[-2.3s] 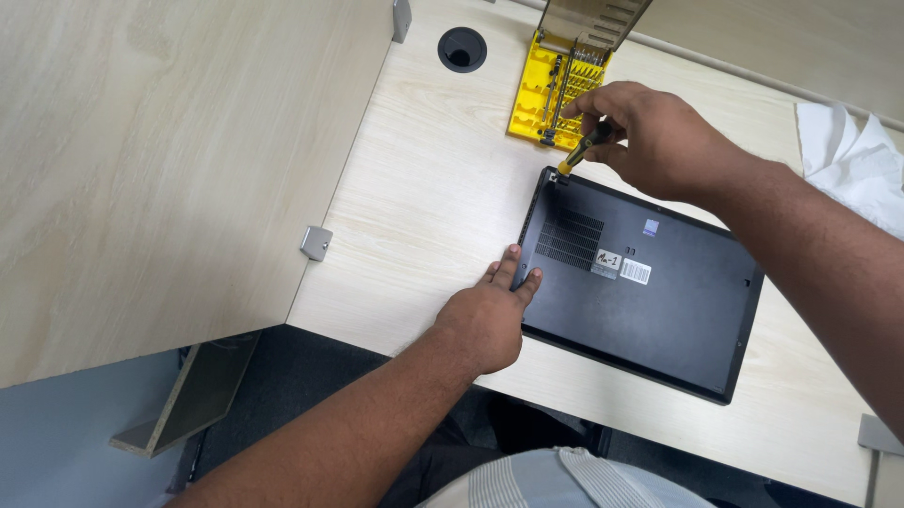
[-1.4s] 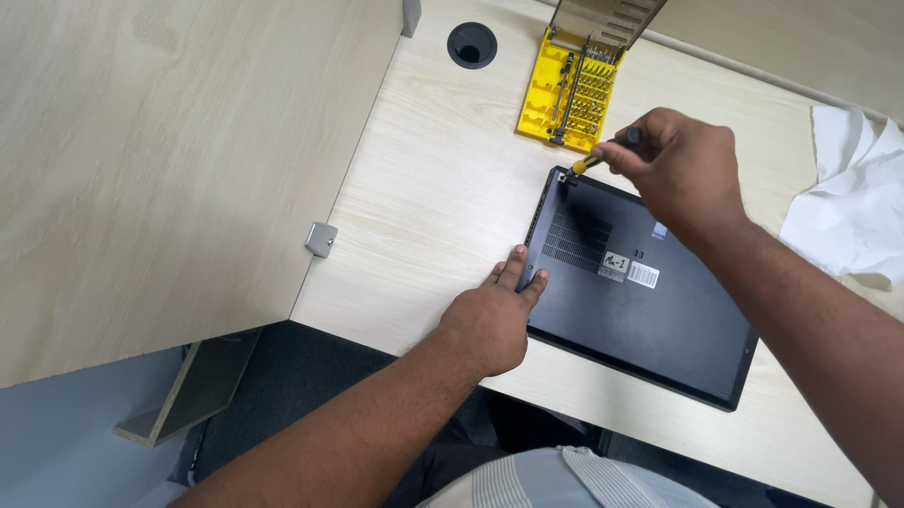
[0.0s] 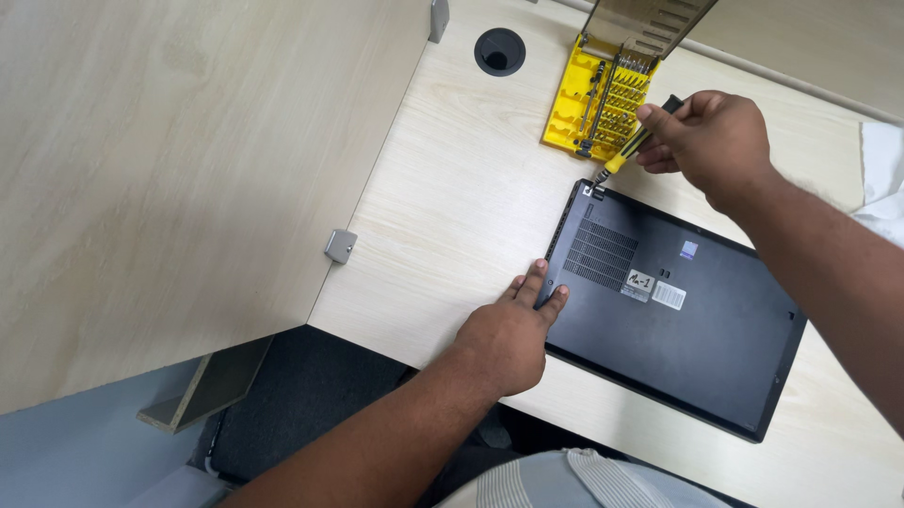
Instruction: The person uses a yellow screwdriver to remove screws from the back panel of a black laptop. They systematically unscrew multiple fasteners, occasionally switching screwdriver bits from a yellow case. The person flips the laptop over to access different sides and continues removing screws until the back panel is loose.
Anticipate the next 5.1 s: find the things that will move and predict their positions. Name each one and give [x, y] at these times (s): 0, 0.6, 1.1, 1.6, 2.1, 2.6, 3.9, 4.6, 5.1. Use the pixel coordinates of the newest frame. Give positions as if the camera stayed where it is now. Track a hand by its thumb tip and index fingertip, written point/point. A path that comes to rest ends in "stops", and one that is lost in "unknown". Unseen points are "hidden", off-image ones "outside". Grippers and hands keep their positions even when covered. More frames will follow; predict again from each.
yellow and black screwdriver: [636, 144] [638, 147] [640, 151] [871, 408] [817, 428] [813, 402] [822, 410] [861, 338] [829, 358]
small metal screwdriver bit: [593, 186] [594, 187] [593, 187] [862, 451] [810, 469] [810, 464] [825, 456] [779, 315] [769, 317]
left hand: [509, 337]/[560, 287] [513, 339]/[558, 288] [519, 343]/[558, 289] [578, 284]/[544, 246] [578, 252]/[546, 244] [568, 260]/[534, 243] [590, 273]/[553, 250] [574, 317]/[531, 267] [574, 318]/[531, 266]
right hand: [645, 109]/[660, 132] [653, 113]/[667, 137] [662, 117]/[660, 141] [839, 325]/[840, 348] [787, 353]/[778, 365] [780, 349]/[771, 361] [793, 331]/[773, 342] [858, 319]/[848, 336] [848, 344]/[821, 351]

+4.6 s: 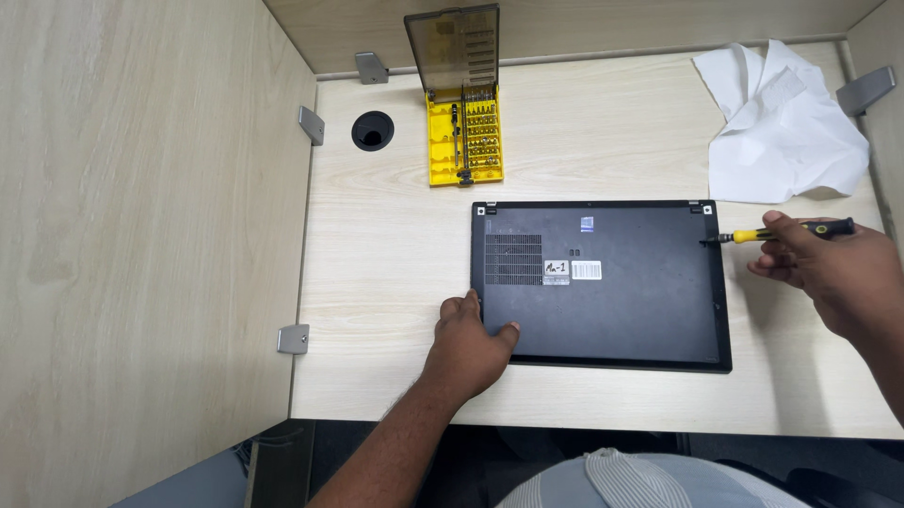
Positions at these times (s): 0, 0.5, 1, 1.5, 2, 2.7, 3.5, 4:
yellow and black screwdriver: [784, 233] [774, 260] [749, 285] [741, 270] [779, 283] [713, 310] [574, 251] [584, 246]
black laptop: [599, 284] [599, 284] [599, 284] [599, 284] [605, 279] [563, 279] [556, 282] [556, 282]
small metal screwdriver bit: [708, 241] [706, 244] [706, 246] [706, 247] [757, 243] [689, 276] [538, 253] [539, 252]
left hand: [512, 331]/[463, 298] [512, 332]/[463, 297] [512, 334]/[464, 300] [511, 335]/[463, 299] [512, 346]/[474, 301] [489, 344]/[434, 294] [469, 363]/[420, 284] [467, 365]/[418, 286]
right hand: [771, 217]/[775, 234] [782, 240]/[765, 255] [743, 270]/[734, 283] [735, 268]/[740, 278] [733, 285]/[751, 298] [675, 308]/[702, 302] [565, 264]/[568, 251] [565, 262]/[563, 250]

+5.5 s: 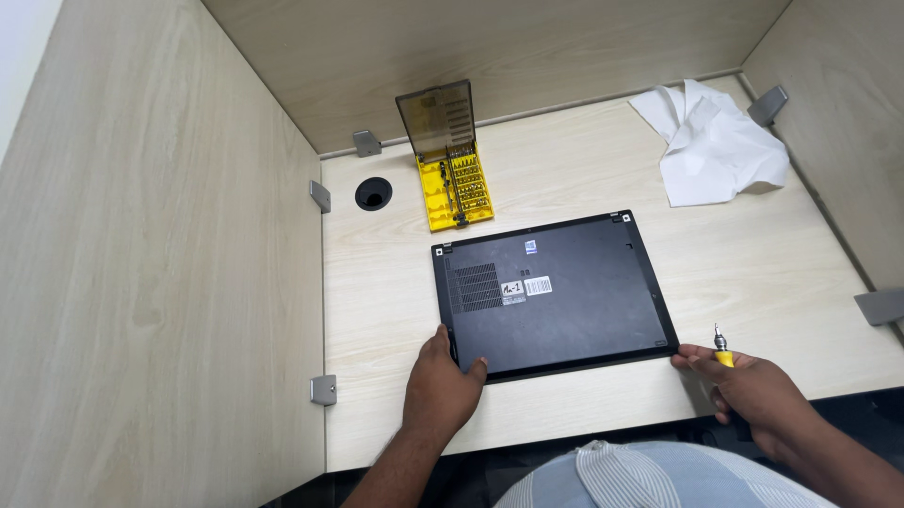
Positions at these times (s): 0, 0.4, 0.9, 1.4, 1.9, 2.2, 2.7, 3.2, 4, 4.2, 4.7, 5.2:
yellow and black screwdriver: [727, 370] [724, 383] [715, 384] [707, 377] [691, 361] [705, 363] [712, 351] [692, 328] [730, 299] [718, 298] [707, 284] [702, 284]
small metal screwdriver bit: [716, 329] [691, 357] [682, 360] [681, 362] [679, 356] [678, 354] [681, 343] [658, 315] [692, 287] [676, 294] [661, 289] [658, 289]
left hand: [483, 366]/[435, 331] [492, 397]/[464, 337] [490, 402]/[461, 345] [488, 402]/[461, 345] [489, 404]/[460, 343] [490, 411]/[460, 339] [475, 359]/[451, 312] [480, 308]/[437, 281] [487, 379]/[441, 325] stops
right hand: [693, 355]/[685, 368] [701, 377]/[715, 380] [697, 385]/[708, 383] [693, 380]/[711, 384] [685, 367]/[711, 383] [688, 366]/[706, 379] [691, 353]/[710, 357] [669, 328]/[677, 333] [725, 307]/[733, 306] [710, 304]/[719, 306] [694, 293]/[711, 291] [688, 293]/[701, 291]

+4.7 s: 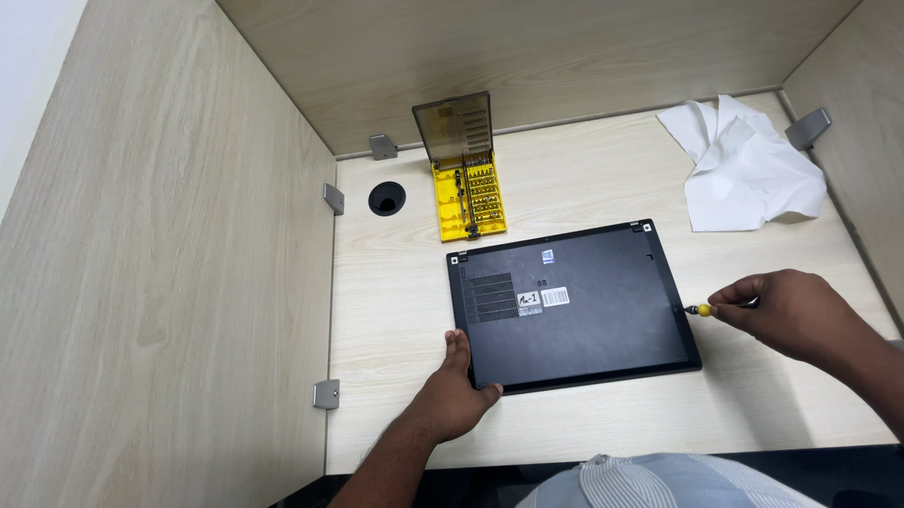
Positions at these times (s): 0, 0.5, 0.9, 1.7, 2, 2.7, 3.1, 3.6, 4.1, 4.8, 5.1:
yellow and black screwdriver: [729, 308] [723, 307] [728, 309] [719, 305] [716, 293] [734, 299] [736, 292] [736, 298] [718, 297] [639, 386] [624, 395]
small metal screwdriver bit: [679, 309] [677, 309] [678, 307] [677, 307] [676, 307] hidden hidden hidden [693, 296] [578, 354] [576, 365]
left hand: [495, 389]/[452, 332] [494, 389]/[451, 331] [494, 388]/[450, 332] [494, 388]/[449, 333] [494, 389]/[449, 333] [498, 388]/[449, 332] [498, 388]/[449, 332] [499, 386]/[449, 332] [497, 387]/[449, 333] [580, 366]/[572, 355] [571, 361]/[571, 360]
right hand: [715, 316]/[732, 314] [709, 316]/[722, 314] [722, 319]/[731, 317] [713, 318]/[718, 311] [720, 296]/[706, 291] [684, 314]/[696, 308] [677, 308]/[697, 314] [678, 310]/[698, 312] [712, 304]/[703, 295] [594, 352]/[607, 387] [579, 361]/[594, 397]

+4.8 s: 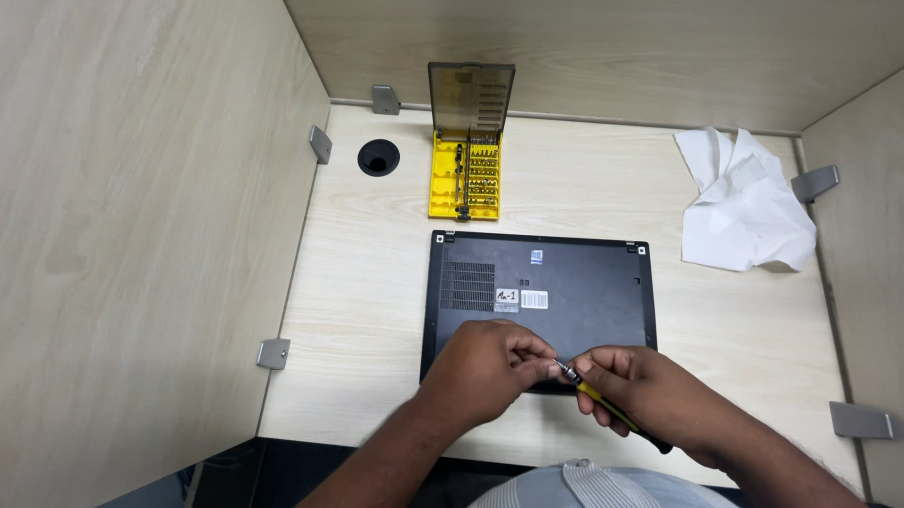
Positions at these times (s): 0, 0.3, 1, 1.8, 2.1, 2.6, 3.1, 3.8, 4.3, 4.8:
yellow and black screwdriver: [612, 406] [596, 413] [601, 349] [646, 369] [680, 397] [679, 399] [682, 396] [695, 399] [702, 401] [688, 339]
small metal screwdriver bit: [558, 363] [554, 373] [541, 337] [477, 210] [491, 189] [490, 190] hidden hidden hidden hidden
left hand: [560, 377]/[553, 363] [552, 370]/[550, 368] [542, 331]/[533, 345] [482, 197]/[478, 201] [489, 189]/[486, 192] [488, 192]/[485, 191] [490, 200]/[486, 199] [474, 173]/[469, 168] [473, 172]/[470, 169] [523, 111]/[535, 117]
right hand: [573, 364]/[578, 401] [557, 370]/[564, 408] [539, 344]/[548, 338] [597, 347]/[596, 349] [631, 370]/[629, 374] [634, 372]/[629, 376] [636, 369]/[632, 371] [646, 367]/[642, 370] [657, 373]/[652, 374] [653, 336]/[646, 312]

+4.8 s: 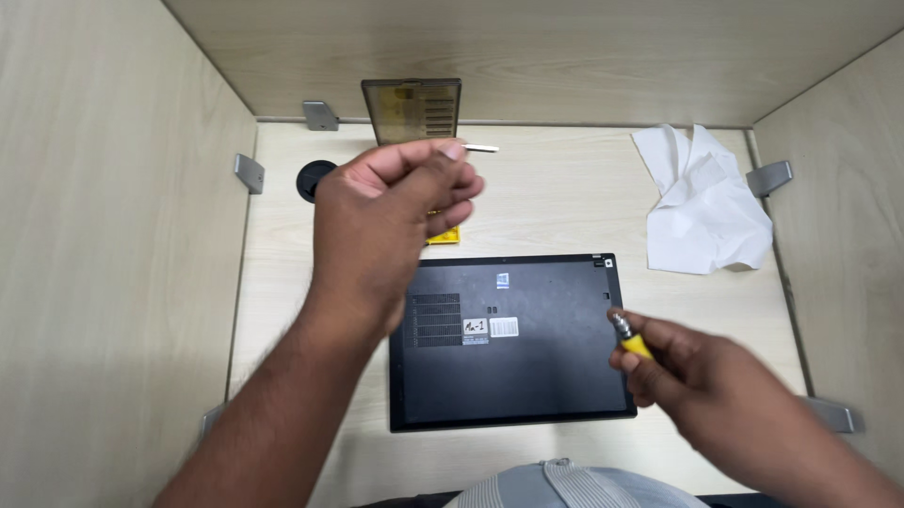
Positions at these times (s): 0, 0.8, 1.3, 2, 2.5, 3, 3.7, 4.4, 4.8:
yellow and black screwdriver: [644, 353] [830, 222] [765, 340] [716, 413] [715, 371] [674, 328] [662, 335] [661, 342] [658, 346]
small silver screwdriver bit: [480, 147] [711, 196] [596, 318] [570, 380] [594, 418] [627, 345] [621, 348] [621, 354] [625, 355]
left hand: [448, 151]/[463, 154] [661, 181]/[652, 199] [553, 303]/[556, 316] [555, 395]/[548, 408] [600, 466]/[579, 465] [451, 474]/[431, 402] [441, 488]/[419, 410] stops
right hand: [610, 355]/[603, 327] [781, 238]/[766, 180] [686, 354]/[698, 299] [649, 415]/[645, 375] [765, 370]/[739, 344] [681, 331]/[695, 317] [666, 344]/[687, 329] [667, 353]/[686, 335] [664, 359]/[666, 332]

